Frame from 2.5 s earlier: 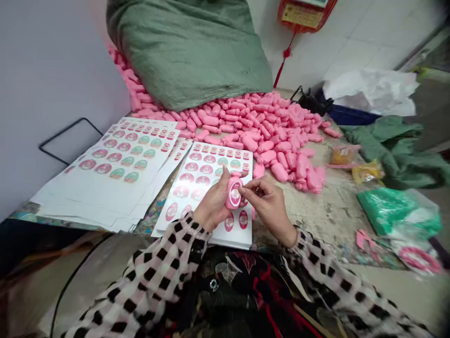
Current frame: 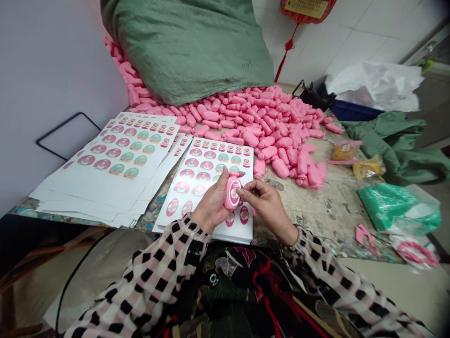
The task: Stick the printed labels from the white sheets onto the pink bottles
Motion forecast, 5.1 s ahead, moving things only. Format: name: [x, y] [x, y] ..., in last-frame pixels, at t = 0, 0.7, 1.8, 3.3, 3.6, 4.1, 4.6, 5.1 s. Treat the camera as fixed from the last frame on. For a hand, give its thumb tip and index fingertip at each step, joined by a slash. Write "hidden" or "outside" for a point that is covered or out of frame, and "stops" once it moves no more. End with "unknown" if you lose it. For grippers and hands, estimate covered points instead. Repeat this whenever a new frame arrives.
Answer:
pink plastic bottle: [233, 191] [232, 193] [233, 193] [240, 196] [239, 201] [177, 226] hidden hidden
oval pink label: [235, 192] [234, 194] [233, 195] [238, 198] [238, 203] [175, 231] hidden hidden
left hand: [227, 166]/[244, 175] [230, 170]/[244, 176] [226, 169]/[240, 178] [248, 201]/[250, 191] [230, 187]/[249, 192] [182, 224]/[187, 211] [140, 266]/[138, 251] [177, 254]/[187, 239]
right hand: [240, 191]/[243, 194] [239, 193]/[243, 196] [240, 197]/[245, 191] [244, 186]/[249, 186] [246, 186]/[247, 187] [243, 199]/[243, 190] [259, 171]/[264, 169] [262, 177]/[268, 171]

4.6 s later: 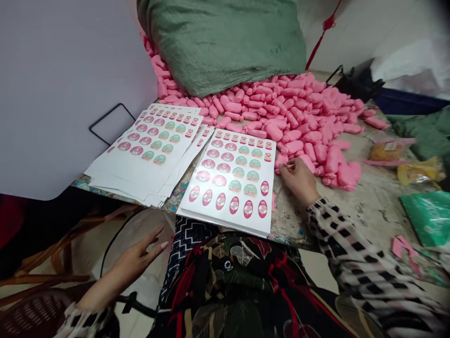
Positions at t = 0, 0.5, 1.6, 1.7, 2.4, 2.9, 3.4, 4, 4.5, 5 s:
pink plastic bottle: [282, 163] [286, 166] [256, 187] [257, 187] [257, 188] [258, 189] [261, 195] [262, 204] [262, 206] [257, 191]
left hand: [166, 241]/[163, 229] [199, 235]/[207, 224] [257, 198]/[257, 184] [256, 199]/[257, 182] [256, 199]/[258, 181] [258, 200]/[260, 180] [263, 205]/[268, 191] [261, 216]/[271, 204] [261, 215]/[274, 198] [262, 200]/[262, 183]
right hand: [281, 165]/[287, 164] [285, 172]/[292, 166] [276, 186]/[276, 188] [276, 185]/[275, 187] [277, 186]/[276, 188] [276, 188]/[275, 190] [272, 185]/[276, 189] [273, 185]/[276, 190] [282, 183]/[284, 188] [276, 193]/[277, 194]

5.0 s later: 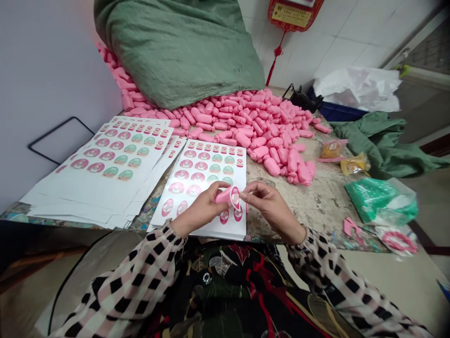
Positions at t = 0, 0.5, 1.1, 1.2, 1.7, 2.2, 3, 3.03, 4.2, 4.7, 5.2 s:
pink plastic bottle: [226, 196] [215, 195] [222, 199] [222, 200] [222, 199] [222, 199] [224, 198] [224, 198] hidden hidden hidden
pink plastic bottle: [271, 166] [271, 166] [271, 166] [271, 166] [271, 166] [271, 166] [271, 166] [271, 166] [271, 166] [267, 167] [207, 212]
oval pink label: [235, 197] [224, 217] [228, 201] [226, 201] [224, 201] [224, 201] [226, 200] [226, 200] hidden hidden hidden
left hand: [233, 204]/[232, 188] [217, 186]/[217, 182] [215, 185]/[230, 184] [216, 185]/[230, 183] [215, 184]/[231, 184] [215, 184]/[230, 185] [232, 198]/[232, 185] [234, 201]/[233, 185] unknown
right hand: [243, 195]/[245, 196] [231, 212]/[234, 214] [237, 197]/[239, 199] [236, 197]/[237, 199] [233, 199]/[235, 201] [233, 199]/[235, 201] [234, 198]/[236, 202] [235, 198]/[236, 202] [248, 183]/[251, 177] [262, 173]/[267, 163] [250, 207]/[244, 206]

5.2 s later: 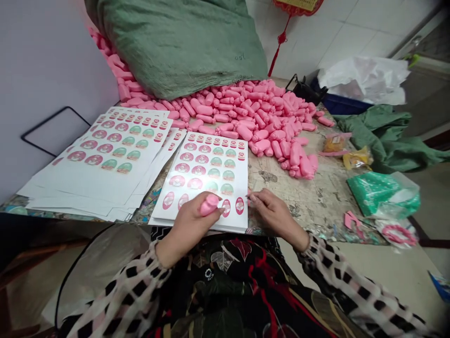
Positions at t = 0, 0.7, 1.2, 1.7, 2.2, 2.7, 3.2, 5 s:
pink plastic bottle: [209, 205] [232, 210] [232, 210] [232, 206] [223, 199] [214, 206] [213, 208] hidden
oval pink label: [240, 206] [240, 206] [240, 205] [239, 206] [248, 201] [219, 204] [217, 207] hidden
left hand: [224, 209]/[222, 205] [237, 217]/[236, 200] [236, 218]/[237, 197] [236, 218]/[239, 193] [236, 200]/[231, 188] [206, 182]/[224, 189] [206, 182]/[225, 188] [143, 252]/[145, 252]
right hand: [252, 200]/[246, 199] [251, 204]/[249, 205] [247, 202]/[248, 205] [246, 203]/[248, 208] [257, 199]/[259, 203] [227, 201]/[233, 204] [226, 202]/[230, 205] [296, 173]/[307, 164]

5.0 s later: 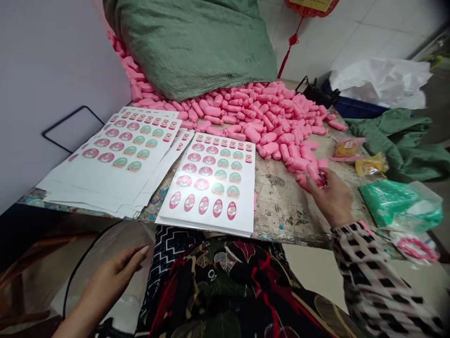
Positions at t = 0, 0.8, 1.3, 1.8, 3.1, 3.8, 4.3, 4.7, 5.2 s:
pink plastic bottle: [308, 182] [219, 218] [221, 214] [222, 214] [221, 209] [213, 208] [213, 209] [215, 212] [226, 220]
oval pink label: [231, 210] [231, 210] [231, 210] [231, 210] [233, 212] [219, 210] [216, 210] [218, 210] [228, 218]
left hand: [149, 250]/[151, 249] [221, 217]/[224, 210] [225, 220]/[224, 205] [222, 220]/[222, 205] [222, 223]/[225, 196] [205, 185]/[221, 190] [202, 185]/[223, 191] [230, 214]/[228, 200] [241, 238]/[237, 221]
right hand: [305, 177]/[317, 169] [246, 208]/[244, 207] [242, 206]/[241, 208] [243, 211]/[240, 213] [243, 212]/[244, 216] [229, 208]/[232, 210] [225, 207]/[228, 210] [228, 210]/[230, 212] [219, 219]/[230, 205]

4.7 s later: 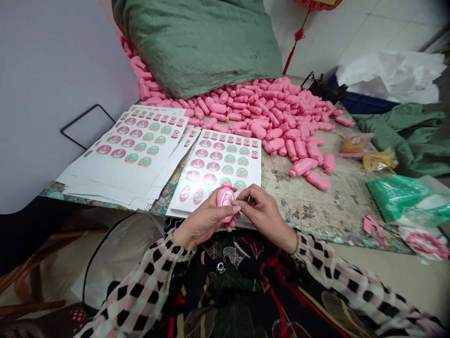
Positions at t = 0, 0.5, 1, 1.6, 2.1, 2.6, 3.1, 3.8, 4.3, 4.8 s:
pink plastic bottle: [225, 204] [236, 212] [137, 254] hidden hidden hidden hidden hidden hidden hidden
pink plastic bottle: [303, 166] [303, 166] [304, 164] [237, 221] [213, 209] stops
oval pink label: [227, 202] [237, 210] [135, 259] hidden hidden hidden hidden hidden hidden hidden
thin metal pick: hidden hidden hidden [242, 248] [236, 214] [232, 196] [231, 200] [231, 202] hidden hidden
left hand: [239, 205]/[237, 193] [250, 228]/[246, 213] [141, 244]/[152, 240] [218, 244]/[219, 205] [219, 212]/[218, 210] [221, 214]/[217, 200] stops
right hand: [237, 202]/[239, 204] [228, 210]/[239, 197] [291, 177]/[287, 169] [250, 224]/[237, 210] [241, 197]/[239, 194] [236, 197]/[237, 198] [237, 202]/[234, 205] [235, 202]/[233, 206] [229, 200]/[234, 203] [228, 200]/[234, 201]

